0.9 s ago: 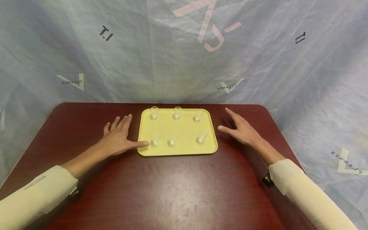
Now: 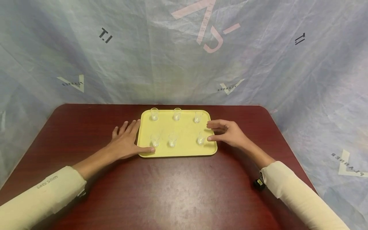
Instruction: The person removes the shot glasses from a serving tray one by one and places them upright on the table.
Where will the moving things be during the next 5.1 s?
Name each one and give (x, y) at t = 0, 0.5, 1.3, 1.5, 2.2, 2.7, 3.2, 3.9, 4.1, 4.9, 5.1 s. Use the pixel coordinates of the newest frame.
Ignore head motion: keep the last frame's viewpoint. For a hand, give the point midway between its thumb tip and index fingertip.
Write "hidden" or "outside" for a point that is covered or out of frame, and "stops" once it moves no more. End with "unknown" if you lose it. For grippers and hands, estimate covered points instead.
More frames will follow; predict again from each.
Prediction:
clear shot glass: (201, 138) (202, 138) (202, 137) (203, 135) (212, 125) (222, 118) (227, 114) (233, 110) stops
right hand: (209, 132) (202, 137) (199, 138) (200, 136) (209, 125) (218, 116) (225, 111) (231, 106) (232, 106) (234, 105) (235, 107)

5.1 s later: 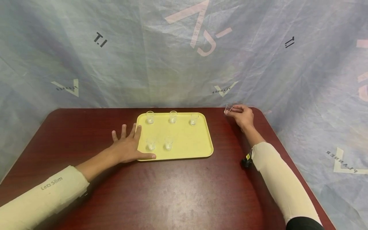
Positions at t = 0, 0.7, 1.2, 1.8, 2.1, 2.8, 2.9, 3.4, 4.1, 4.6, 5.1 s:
clear shot glass: (168, 144) (168, 144) (168, 144) (168, 144) (168, 144) (168, 144) (168, 144) (168, 142) (168, 146) (177, 144) (186, 141)
right hand: (230, 109) (231, 115) (221, 121) (207, 123) (198, 127) (176, 139) (174, 140) (167, 143) (167, 147) (176, 144) (185, 140)

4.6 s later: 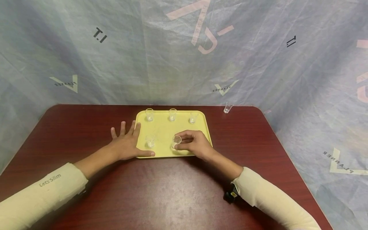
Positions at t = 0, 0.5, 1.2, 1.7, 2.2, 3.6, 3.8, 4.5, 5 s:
clear shot glass: (176, 142) (185, 139) (202, 129) (214, 121) (221, 118) (236, 113) (238, 112) (240, 110) (241, 109)
right hand: (175, 142) (184, 139) (201, 128) (213, 119) (222, 116) (238, 112) (239, 111) stops

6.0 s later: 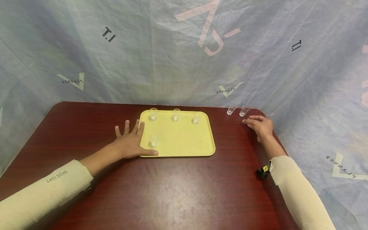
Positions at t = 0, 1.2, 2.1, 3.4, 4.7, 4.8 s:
right hand: (247, 119) (224, 121) (200, 124) (171, 136) (154, 139) (155, 139)

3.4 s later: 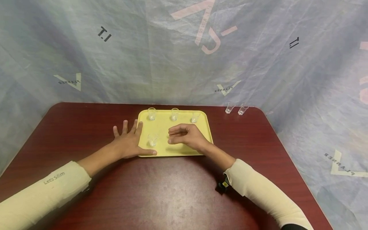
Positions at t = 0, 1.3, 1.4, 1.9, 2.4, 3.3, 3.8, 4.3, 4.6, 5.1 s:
clear shot glass: (152, 140) (152, 138) (153, 139) (159, 140) (168, 141) (182, 142) (191, 139) (201, 133) (208, 128) (217, 121)
right hand: (170, 136) (152, 139) (153, 139) (159, 141) (168, 142) (182, 142) (191, 139) (201, 132) (208, 127) (218, 119)

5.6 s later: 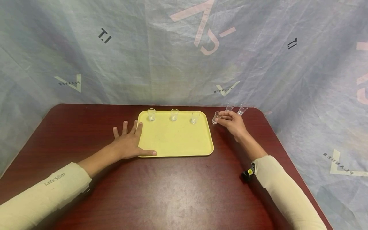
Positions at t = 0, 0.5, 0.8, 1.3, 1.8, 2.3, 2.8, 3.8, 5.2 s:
clear shot glass: (217, 118) (216, 114) (216, 112) stops
clear shot glass: (194, 118) (194, 118) (194, 118) (194, 118) (194, 118) (194, 118) (194, 118) (195, 117) (201, 122)
right hand: (217, 116) (217, 112) (217, 110) (217, 108) (218, 111) (219, 114) (214, 116) (194, 115) (200, 119)

